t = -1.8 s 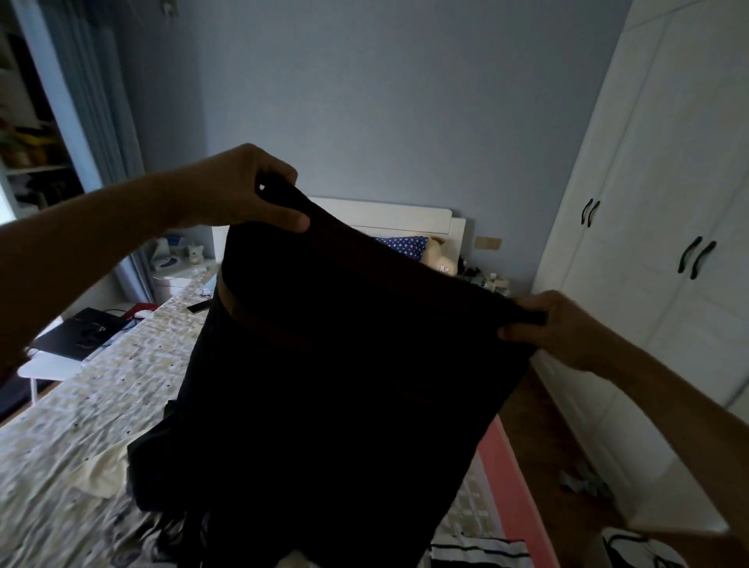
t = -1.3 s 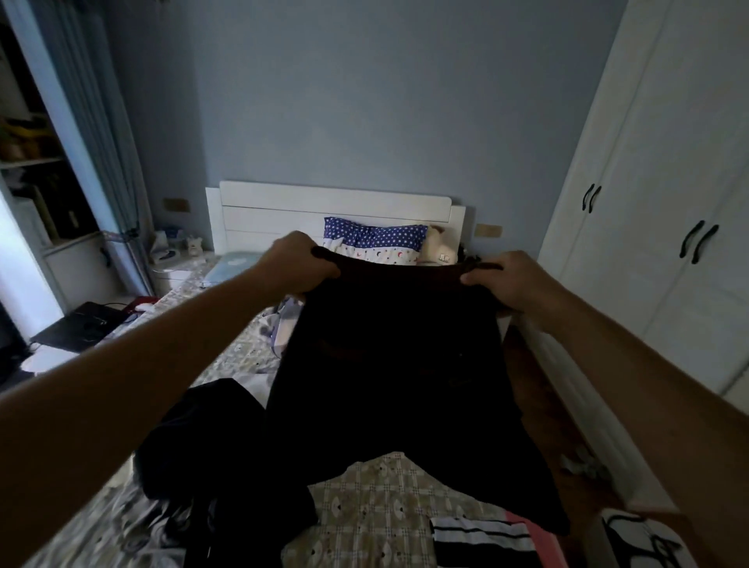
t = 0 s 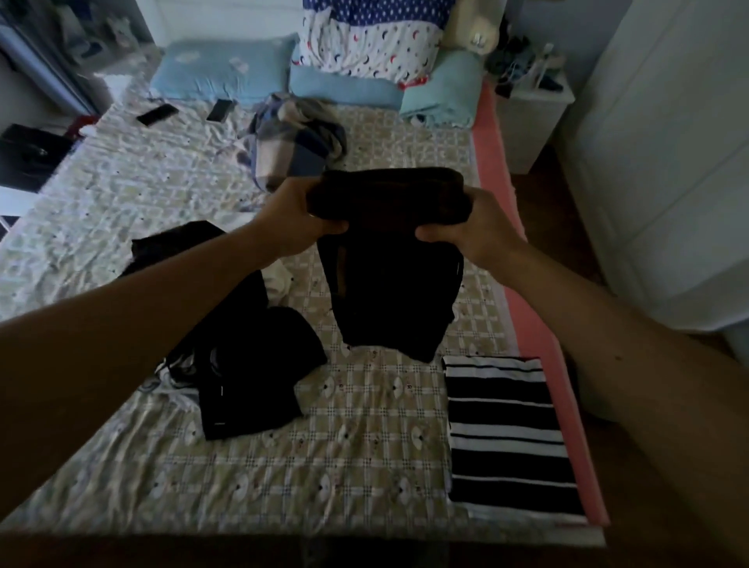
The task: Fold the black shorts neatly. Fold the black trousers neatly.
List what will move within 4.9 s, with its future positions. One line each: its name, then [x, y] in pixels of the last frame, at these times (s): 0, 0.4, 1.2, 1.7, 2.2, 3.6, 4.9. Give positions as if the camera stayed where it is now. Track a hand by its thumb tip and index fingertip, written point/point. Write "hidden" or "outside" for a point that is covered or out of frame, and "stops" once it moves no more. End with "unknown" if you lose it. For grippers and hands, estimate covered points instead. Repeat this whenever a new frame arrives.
black shorts with brown waistband: [392, 263] [378, 354] [374, 390] [392, 384] [518, 421] [516, 420] hidden
left hand: [344, 226]/[346, 200] [341, 418]/[350, 399] [362, 392]/[342, 362] [375, 394]/[376, 361] [498, 435]/[493, 396] [443, 403]/[421, 374] [157, 380]/[168, 377]
right hand: [416, 234]/[425, 201] [401, 432]/[395, 404] [386, 391]/[413, 360] [405, 389]/[404, 355] [531, 432]/[542, 397] [440, 385]/[451, 355] [202, 335]/[201, 326]

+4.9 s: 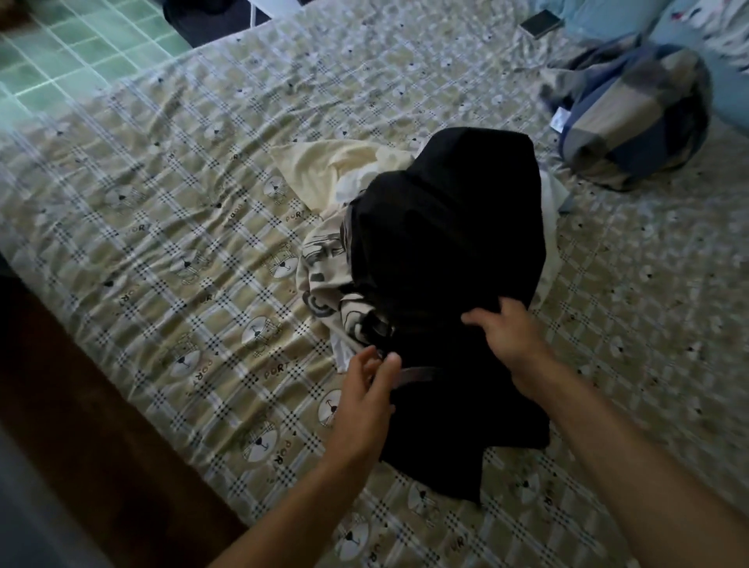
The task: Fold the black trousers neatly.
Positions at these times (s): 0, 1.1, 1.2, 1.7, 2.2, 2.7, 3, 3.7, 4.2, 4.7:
black trousers with side stripe: [451, 299] [714, 549] outside hidden hidden hidden hidden hidden hidden hidden

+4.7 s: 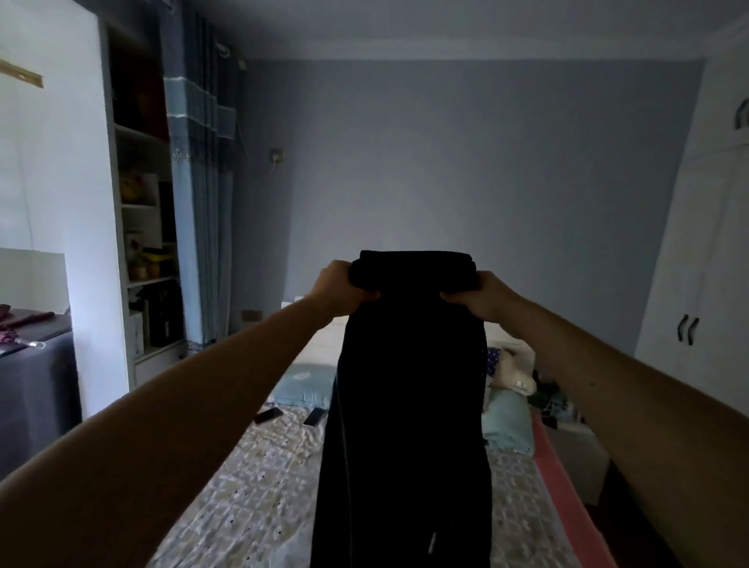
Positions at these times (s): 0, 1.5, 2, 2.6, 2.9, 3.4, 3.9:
black trousers with side stripe: [410, 422] outside outside outside outside outside outside
left hand: [377, 298]/[368, 288] outside outside outside outside outside outside
right hand: [442, 297]/[443, 288] outside outside outside outside outside outside

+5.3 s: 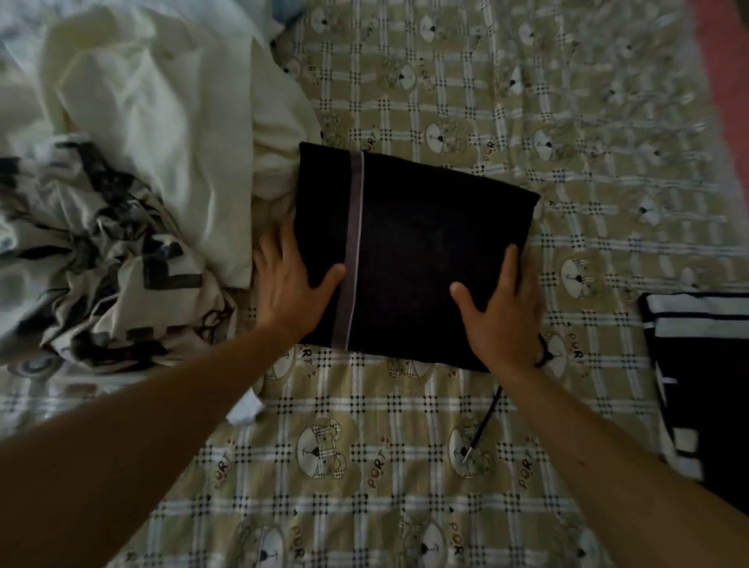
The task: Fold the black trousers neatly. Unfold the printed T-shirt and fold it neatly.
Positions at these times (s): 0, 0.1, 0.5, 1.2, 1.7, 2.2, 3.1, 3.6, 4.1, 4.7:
black trousers with side stripe: [415, 258] [411, 258] [416, 321] [436, 427] outside [480, 476] [451, 414] stops
letter-printed T-shirt: [99, 263] [99, 263] [99, 263] [99, 263] [99, 263] [99, 263] [121, 284] outside hidden hidden
left hand: [343, 266]/[286, 215] [347, 283]/[292, 240] [372, 384]/[341, 356] [393, 406]/[348, 323] outside [457, 452]/[432, 373] [158, 322]/[58, 238] outside unknown
right hand: [454, 283]/[511, 247] [451, 297]/[522, 256] [482, 341]/[490, 312] [468, 479]/[504, 448] outside/[562, 545] [508, 436]/[557, 380] [260, 338]/[301, 267] outside unknown

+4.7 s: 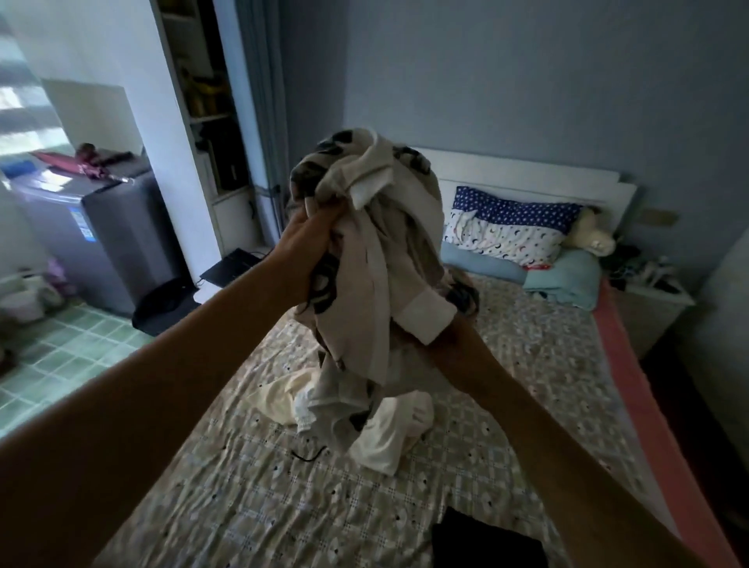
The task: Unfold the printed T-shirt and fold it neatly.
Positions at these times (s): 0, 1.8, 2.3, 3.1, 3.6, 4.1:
letter-printed T-shirt: [374, 275] [282, 297] [260, 284] [271, 282] [236, 289] [226, 286]
left hand: [343, 193]/[347, 201] [251, 114]/[257, 113] [227, 112]/[225, 126] [227, 90]/[231, 105] [190, 88]/[187, 99] [175, 121]/[147, 131]
right hand: [410, 334]/[407, 311] [404, 170]/[399, 169] [432, 156]/[425, 160] [432, 84]/[449, 111] [419, 231]/[454, 230] [385, 214]/[428, 214]

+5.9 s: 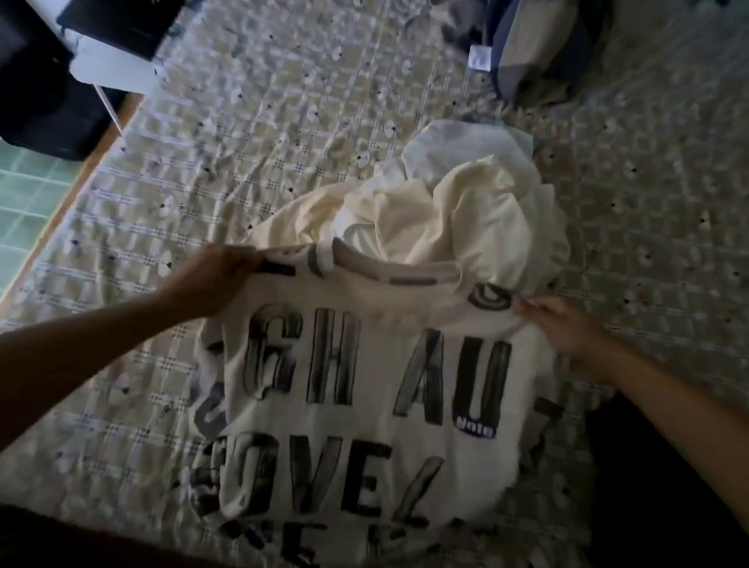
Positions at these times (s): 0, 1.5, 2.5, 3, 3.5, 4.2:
letter-printed T-shirt: [369, 416] [388, 402] [383, 395] [375, 397] [355, 394] [343, 400]
left hand: [256, 253]/[261, 270] [481, 370]/[466, 328] [522, 402]/[505, 356] [526, 421]/[513, 371] [504, 459]/[486, 423] [424, 378]/[403, 359]
right hand: [503, 300]/[505, 319] [629, 381]/[595, 374] [588, 425]/[582, 392] [569, 448]/[602, 392] [434, 389]/[458, 315] [464, 446]/[475, 444]

